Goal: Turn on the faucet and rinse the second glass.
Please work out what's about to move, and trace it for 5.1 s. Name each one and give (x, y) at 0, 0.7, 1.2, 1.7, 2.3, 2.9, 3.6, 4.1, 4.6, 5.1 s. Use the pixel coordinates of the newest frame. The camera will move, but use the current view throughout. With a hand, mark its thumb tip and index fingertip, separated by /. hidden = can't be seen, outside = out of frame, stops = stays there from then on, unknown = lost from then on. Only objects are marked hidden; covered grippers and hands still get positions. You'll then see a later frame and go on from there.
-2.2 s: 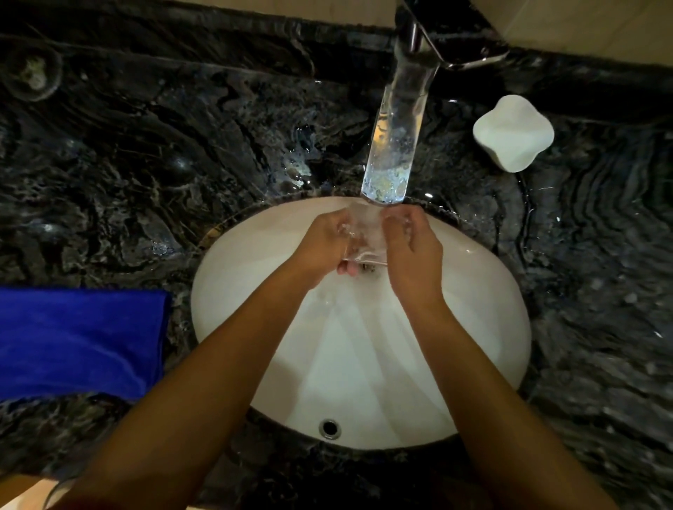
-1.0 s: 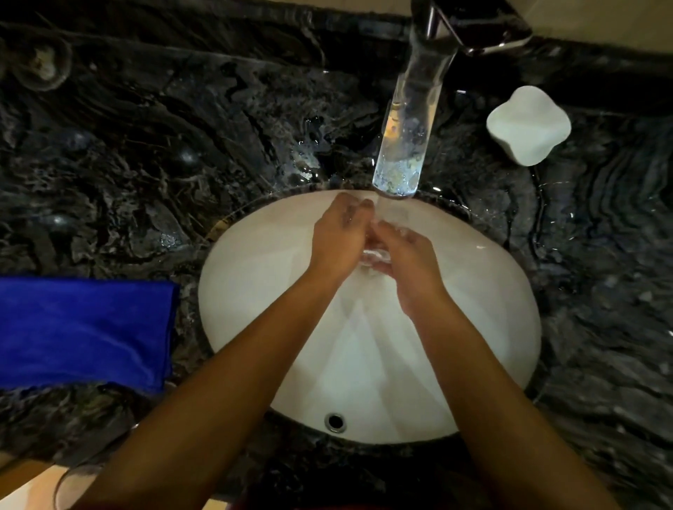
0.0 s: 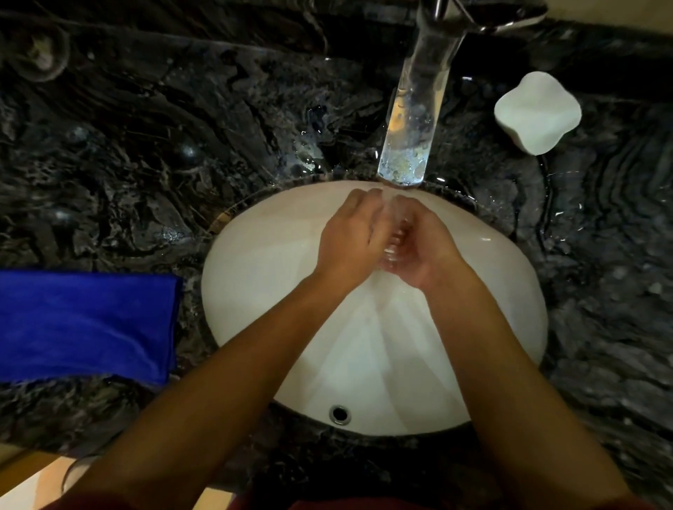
clear drinking glass: (392, 233) (387, 228) (393, 226) (379, 219) (377, 234) (384, 225) (371, 234) (367, 248) (370, 275) (330, 328)
left hand: (385, 206)/(381, 201) (382, 201)/(399, 211) (393, 195)/(406, 204) (373, 205)/(391, 212) (362, 178)/(373, 194) (359, 198)/(381, 213) (360, 206)/(381, 225) (372, 245)/(375, 234) (398, 297)/(368, 237) (383, 361)/(320, 285)
right hand: (388, 206)/(380, 219) (385, 212)/(371, 241) (408, 195)/(378, 202) (415, 213)/(408, 197) (364, 185)/(356, 201) (400, 206)/(399, 228) (392, 200)/(390, 228) (404, 217)/(393, 223) (448, 128)/outside (429, 192)/(487, 61)

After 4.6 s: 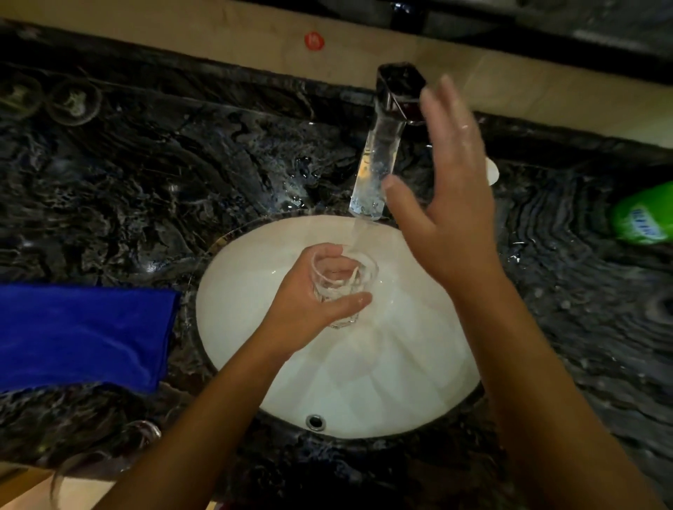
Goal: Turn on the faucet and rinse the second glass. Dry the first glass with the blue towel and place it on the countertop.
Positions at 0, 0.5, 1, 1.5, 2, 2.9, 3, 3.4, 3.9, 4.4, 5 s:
clear drinking glass: (343, 286) (311, 318) (249, 465) (204, 505) outside (203, 508) (202, 507) outside hidden hidden outside
blue towel: (82, 336) (82, 336) (82, 336) (82, 336) (82, 336) (56, 333) (50, 335) (49, 367) hidden hidden hidden
chrome faucet handle: (406, 90) (410, 110) stops
left hand: (365, 303)/(342, 257) (350, 343)/(304, 286) (299, 497)/(235, 423) outside/(184, 479) outside/(180, 488) outside/(185, 471) outside/(183, 472) outside unknown
right hand: (394, 178)/(434, 102) (384, 221)/(416, 139) (361, 312)/(371, 242) (377, 458)/(390, 408) (387, 476)/(403, 436) (132, 325)/(138, 282) (136, 323)/(149, 302) (48, 301)/(23, 317) unknown

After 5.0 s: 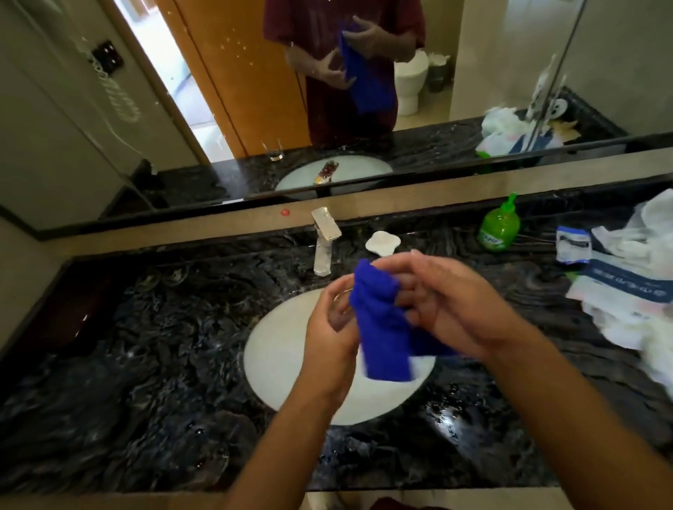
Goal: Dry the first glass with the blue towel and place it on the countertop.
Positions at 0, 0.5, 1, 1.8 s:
clear drinking glass: (347, 313) (382, 304) (395, 310) (368, 328)
blue towel: (385, 321) (429, 312) (432, 324) (398, 337)
left hand: (382, 314)/(363, 282) (409, 312)/(375, 268) (419, 314)/(421, 309) (349, 295)/(399, 297)
right hand: (408, 256)/(377, 270) (409, 289)/(389, 285) (427, 283)/(406, 287) (390, 335)/(387, 292)

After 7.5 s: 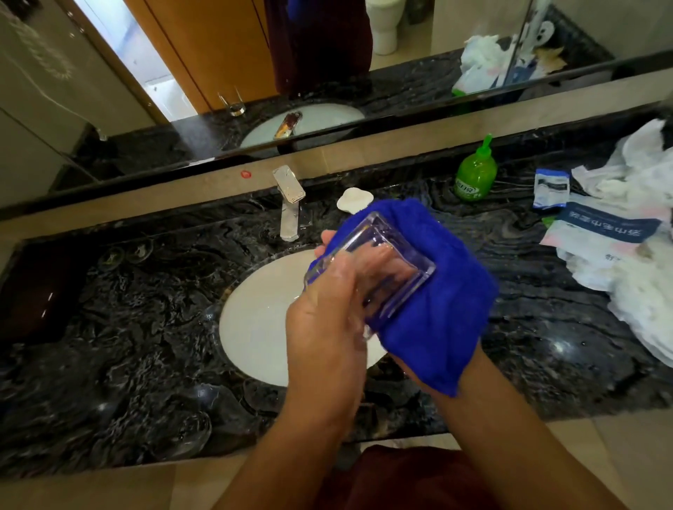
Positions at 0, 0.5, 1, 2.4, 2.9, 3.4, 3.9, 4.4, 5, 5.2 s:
clear drinking glass: (370, 271) (406, 266) (373, 257) (361, 345) (357, 324) (321, 285) (296, 295) (270, 317) (289, 297) (295, 301)
blue towel: hidden hidden hidden (403, 336) (400, 328) (385, 305) (372, 248) (275, 285) (322, 300) (332, 311)
left hand: (354, 262)/(394, 256) (403, 281)/(420, 273) (385, 274)/(404, 257) (368, 264)/(382, 343) (342, 260)/(344, 279) (293, 268)/(313, 268) (263, 270)/(305, 273) (245, 284)/(278, 275) (269, 264)/(285, 281) (282, 264)/(308, 275)

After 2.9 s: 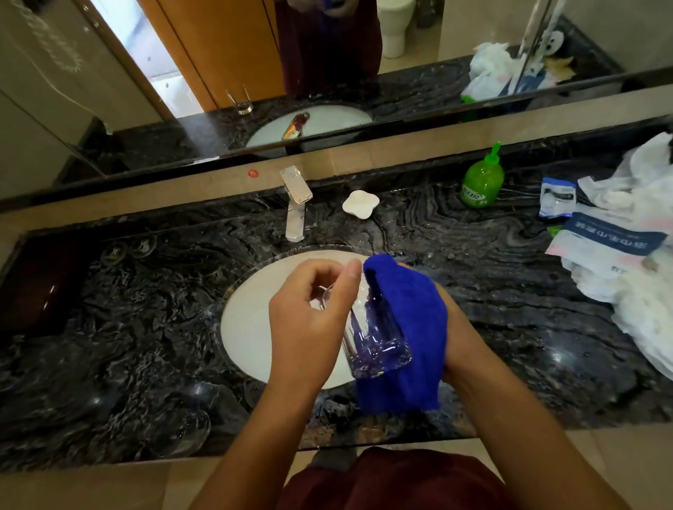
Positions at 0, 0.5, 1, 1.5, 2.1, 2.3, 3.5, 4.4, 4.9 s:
clear drinking glass: (366, 328) (331, 288) (304, 297) (277, 318) (298, 299) (304, 303) (333, 312) (328, 330) (357, 322)
blue towel: (408, 334) (396, 311) (387, 253) (285, 287) (333, 303) (341, 315) (346, 311) (334, 351) (371, 314)
left hand: (354, 264)/(354, 283) (304, 271)/(322, 271) (272, 271)/(314, 275) (253, 285)/(287, 276) (279, 266)/(294, 283) (292, 266)/(319, 278) (316, 266)/(323, 296) (319, 287)/(328, 309) (365, 314)/(353, 276)
right hand: (386, 283)/(374, 292) (373, 263)/(373, 279) (388, 210)/(401, 201) (328, 301)/(293, 285) (364, 299)/(343, 262) (361, 299)/(334, 271) (339, 312)/(338, 311) (337, 389)/(348, 355) (378, 284)/(381, 309)

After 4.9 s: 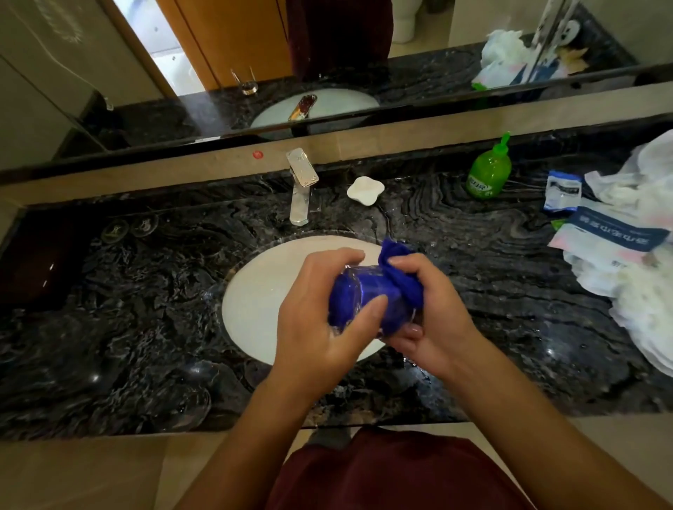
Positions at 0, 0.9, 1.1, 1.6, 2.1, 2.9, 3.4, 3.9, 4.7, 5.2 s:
clear drinking glass: (366, 302) (341, 291) (336, 289) (325, 277) (333, 279) (337, 283) (338, 284) (309, 287) (323, 295) (343, 285)
blue towel: (379, 294) (371, 286) (368, 297) (351, 290) (358, 274) (366, 281) (351, 268) (327, 305) (334, 313) (358, 306)
left hand: (374, 293)/(362, 256) (290, 259)/(320, 239) (272, 229)/(324, 228) (298, 230)/(344, 254) (319, 262)/(312, 235) (333, 252)/(337, 225) (296, 247)/(318, 250) (292, 253)/(308, 264) (292, 249)/(320, 262) (322, 215)/(354, 250)
right hand: (386, 265)/(389, 290) (408, 248)/(350, 293) (382, 298)/(356, 316) (340, 319)/(327, 279) (356, 243)/(354, 277) (369, 267)/(344, 280) (374, 265)/(352, 255) (348, 338)/(327, 297) (343, 342)/(322, 275) (348, 345)/(347, 264)

